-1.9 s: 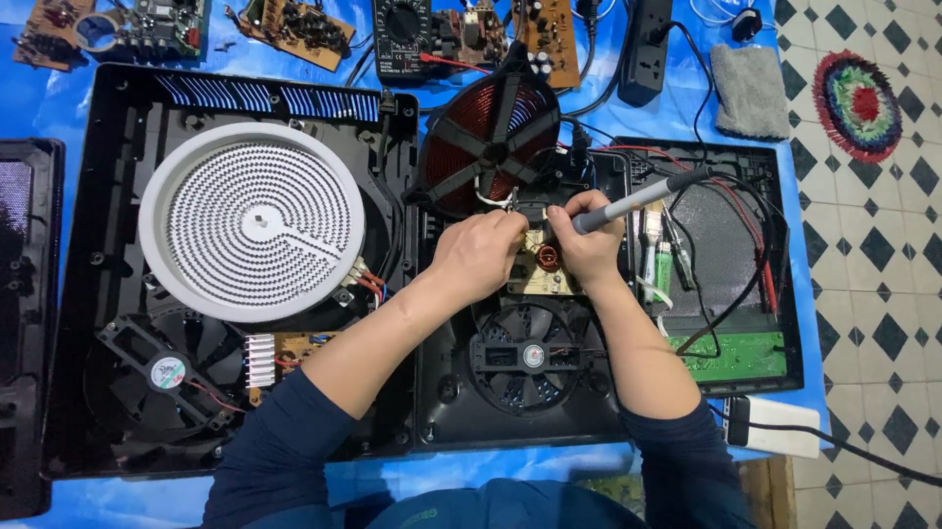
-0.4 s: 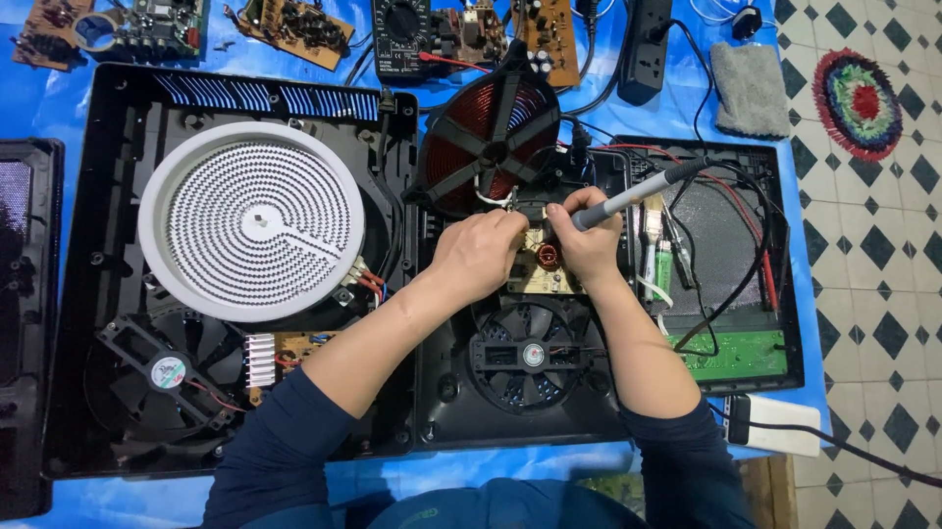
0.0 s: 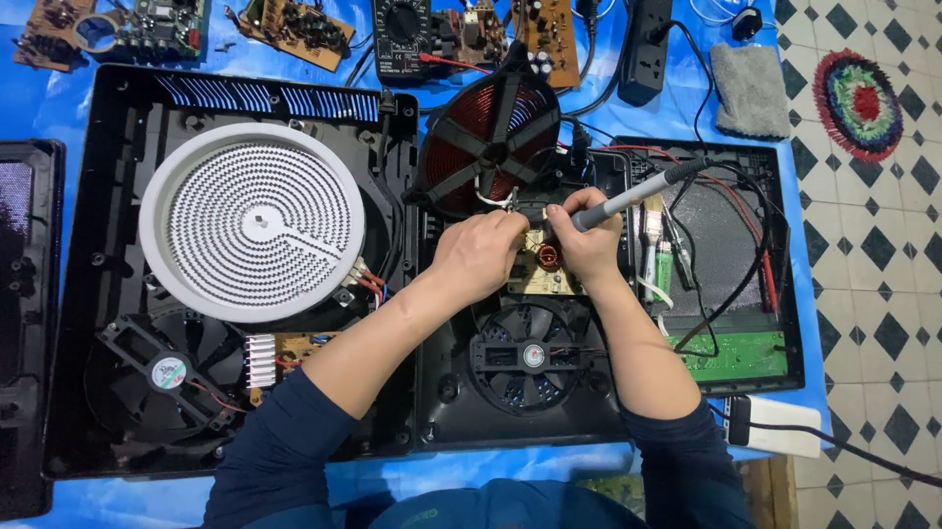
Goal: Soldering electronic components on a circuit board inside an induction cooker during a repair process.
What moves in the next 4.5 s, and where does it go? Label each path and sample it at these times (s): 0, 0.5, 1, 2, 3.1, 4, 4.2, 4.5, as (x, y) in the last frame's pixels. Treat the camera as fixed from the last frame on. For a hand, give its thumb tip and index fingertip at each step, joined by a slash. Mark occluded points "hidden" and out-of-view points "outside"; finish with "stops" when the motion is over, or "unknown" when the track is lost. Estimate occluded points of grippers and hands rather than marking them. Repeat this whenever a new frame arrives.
grey soldering iron: (624, 198) (624, 198) (624, 198) (622, 198) (682, 221) (658, 191) stops
left hand: (511, 240)/(517, 237) (510, 240)/(519, 235) (512, 236)/(519, 234) (512, 233)/(519, 237) (512, 233)/(520, 228) (555, 235)/(556, 232) stops
right hand: (551, 205)/(563, 214) (551, 204)/(563, 214) (552, 204)/(563, 213) (550, 207)/(561, 214) (593, 193)/(599, 209) (590, 188)/(595, 205) stops

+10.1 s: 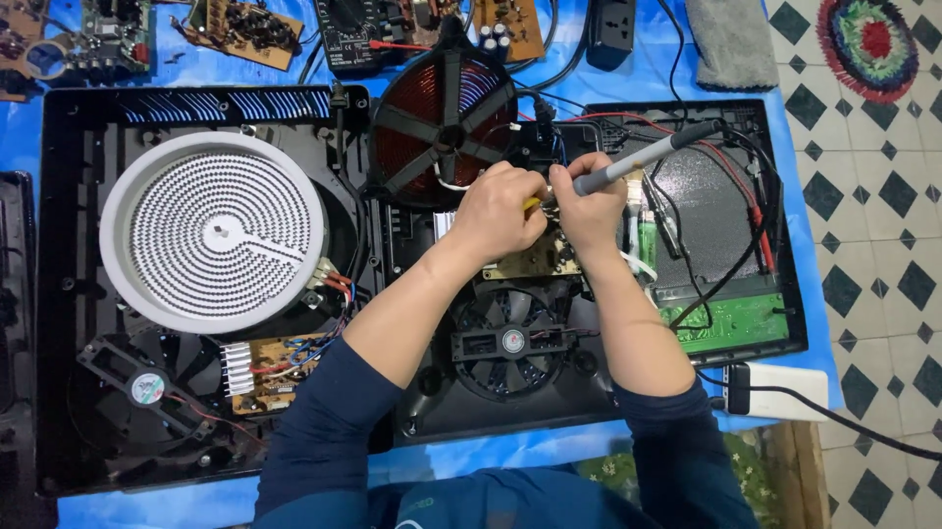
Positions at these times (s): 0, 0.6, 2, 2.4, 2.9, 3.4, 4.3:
grey soldering iron: (627, 163) (624, 165) (606, 190) stops
left hand: (532, 208)/(539, 201) (532, 209)/(539, 200) (520, 192)/(528, 185) stops
right hand: (557, 164)/(568, 178) (556, 167)/(566, 180) (542, 170)/(551, 180) stops

